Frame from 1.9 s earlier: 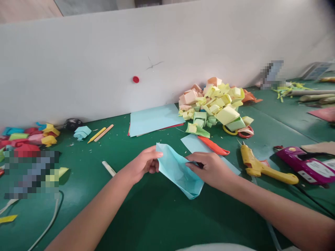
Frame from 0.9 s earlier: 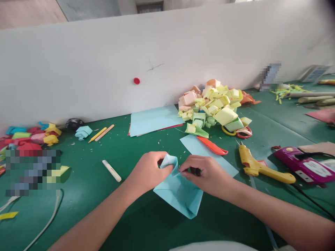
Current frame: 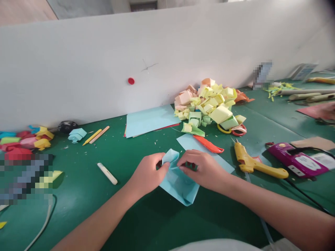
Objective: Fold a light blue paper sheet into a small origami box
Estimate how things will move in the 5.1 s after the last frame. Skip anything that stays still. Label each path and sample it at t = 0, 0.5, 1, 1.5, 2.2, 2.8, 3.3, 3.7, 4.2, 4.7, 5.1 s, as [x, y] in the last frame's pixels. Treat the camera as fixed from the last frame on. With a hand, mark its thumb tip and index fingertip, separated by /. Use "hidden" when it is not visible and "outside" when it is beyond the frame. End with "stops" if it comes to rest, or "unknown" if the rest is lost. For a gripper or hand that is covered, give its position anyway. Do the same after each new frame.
light blue origami paper box: [178, 179] [183, 175] [181, 181] [182, 185] [181, 177] [179, 173] [180, 183] [182, 185] [183, 183] [182, 178] [182, 176]
left hand: [170, 163]/[168, 169] [173, 165]/[176, 163] [172, 168]/[173, 171] [172, 172]/[173, 174] [166, 162]/[155, 169] [167, 165]/[163, 146] [165, 162]/[173, 170] [168, 167]/[169, 170] [174, 169]/[172, 175] [173, 167]/[173, 173] [174, 165]/[173, 169]
right hand: [184, 167]/[179, 169] [180, 165]/[183, 164] [181, 171]/[186, 169] [182, 171]/[186, 171] [182, 167]/[184, 166] [182, 166]/[180, 156] [183, 169]/[178, 170] [182, 169]/[178, 170] [181, 170]/[172, 156] [180, 170]/[175, 162] [181, 167]/[181, 163]

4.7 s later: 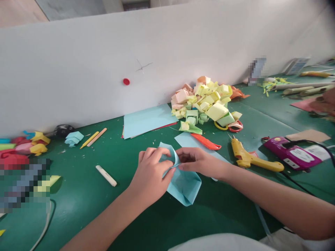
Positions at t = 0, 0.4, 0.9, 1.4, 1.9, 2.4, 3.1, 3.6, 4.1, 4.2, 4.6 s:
light blue origami paper box: [181, 176] [180, 175] [179, 178] [179, 183] [172, 181] [171, 178] [178, 184] [177, 181] [179, 173] [180, 172] [180, 161]
left hand: [171, 167]/[172, 172] [171, 165]/[171, 169] [173, 167]/[172, 162] [172, 171]/[171, 173] [165, 173]/[157, 178] [165, 171]/[157, 175] [167, 174]/[165, 181] [164, 172]/[154, 177] [165, 169]/[157, 175] [166, 170]/[157, 175] [171, 164]/[163, 170]
right hand: [178, 169]/[173, 161] [178, 166]/[178, 162] [178, 165]/[179, 161] [179, 170]/[180, 168] [179, 170]/[178, 168] [178, 172]/[172, 156] [178, 172]/[182, 170] [178, 171]/[189, 172] [181, 163]/[193, 167] [181, 162]/[193, 166] [184, 154]/[195, 157]

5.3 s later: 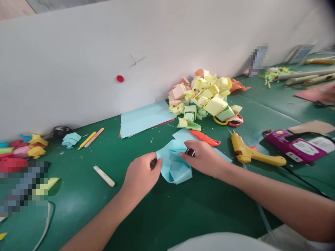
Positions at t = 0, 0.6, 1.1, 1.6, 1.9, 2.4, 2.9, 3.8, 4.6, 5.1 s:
light blue origami paper box: [174, 162] [179, 171] [180, 167] [180, 171] [182, 179] [181, 182] [179, 183] [178, 183] [179, 172] [180, 170]
left hand: [160, 160]/[155, 169] [171, 169]/[166, 173] [169, 164]/[164, 161] [170, 164]/[165, 159] [174, 170]/[172, 157] [170, 172]/[165, 178] [169, 174]/[167, 179] [169, 172]/[166, 176] [188, 195]/[184, 183] [186, 190]/[184, 183]
right hand: [181, 154]/[190, 157] [179, 164]/[185, 164] [180, 161]/[185, 160] [180, 167]/[185, 164] [181, 172]/[181, 170] [182, 173]/[183, 173] [181, 175]/[182, 172] [181, 174]/[178, 174] [181, 168]/[187, 169] [183, 167]/[189, 168]

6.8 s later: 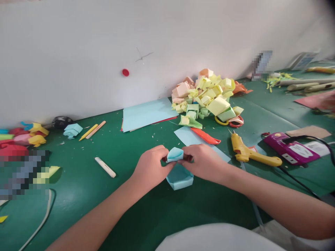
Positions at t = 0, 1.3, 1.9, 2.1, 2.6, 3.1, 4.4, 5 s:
left hand: [172, 161]/[170, 166] [174, 167]/[172, 169] [175, 165]/[173, 169] [176, 164]/[175, 168] [172, 162]/[178, 164] [170, 164]/[166, 168] [176, 166]/[176, 168] [176, 165]/[173, 167]
right hand: [183, 161]/[188, 164] [184, 166]/[178, 163] [190, 164]/[179, 163] [189, 162]/[179, 165] [187, 159]/[185, 162] [182, 163]/[190, 165] [191, 167]/[181, 162] [187, 162]/[178, 162]

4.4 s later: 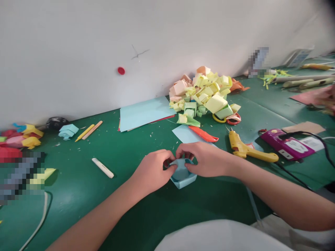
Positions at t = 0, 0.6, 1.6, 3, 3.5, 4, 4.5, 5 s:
light blue origami paper box: [183, 174] [179, 174] [185, 183] [183, 181] [184, 184] [185, 184] [183, 170] [181, 168]
left hand: [175, 165]/[174, 167] [174, 164]/[172, 166] [177, 171]/[176, 177] [171, 162]/[184, 155] [172, 164]/[188, 159] [172, 167]/[188, 162] [175, 183]/[181, 174] [181, 182]/[188, 186]
right hand: [190, 165]/[179, 161] [186, 161]/[176, 161] [183, 170]/[184, 174] [187, 171]/[167, 155] [187, 174]/[167, 158] [188, 174]/[166, 159] [193, 161]/[169, 145] [190, 168]/[169, 146]

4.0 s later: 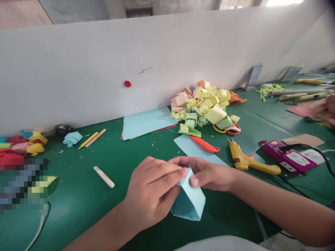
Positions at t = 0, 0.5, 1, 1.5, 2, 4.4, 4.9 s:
light blue origami paper box: [188, 195] [186, 180] [185, 179] [180, 179] [180, 174] hidden [169, 175]
left hand: [176, 177]/[191, 173] [179, 194]/[185, 185] [185, 194]/[191, 198] [176, 191]/[182, 196] [168, 201]/[170, 182] unknown
right hand: [191, 185]/[170, 169] [196, 171]/[173, 155] [194, 178]/[173, 156] [185, 180]/[170, 158] [192, 169]/[177, 147] unknown

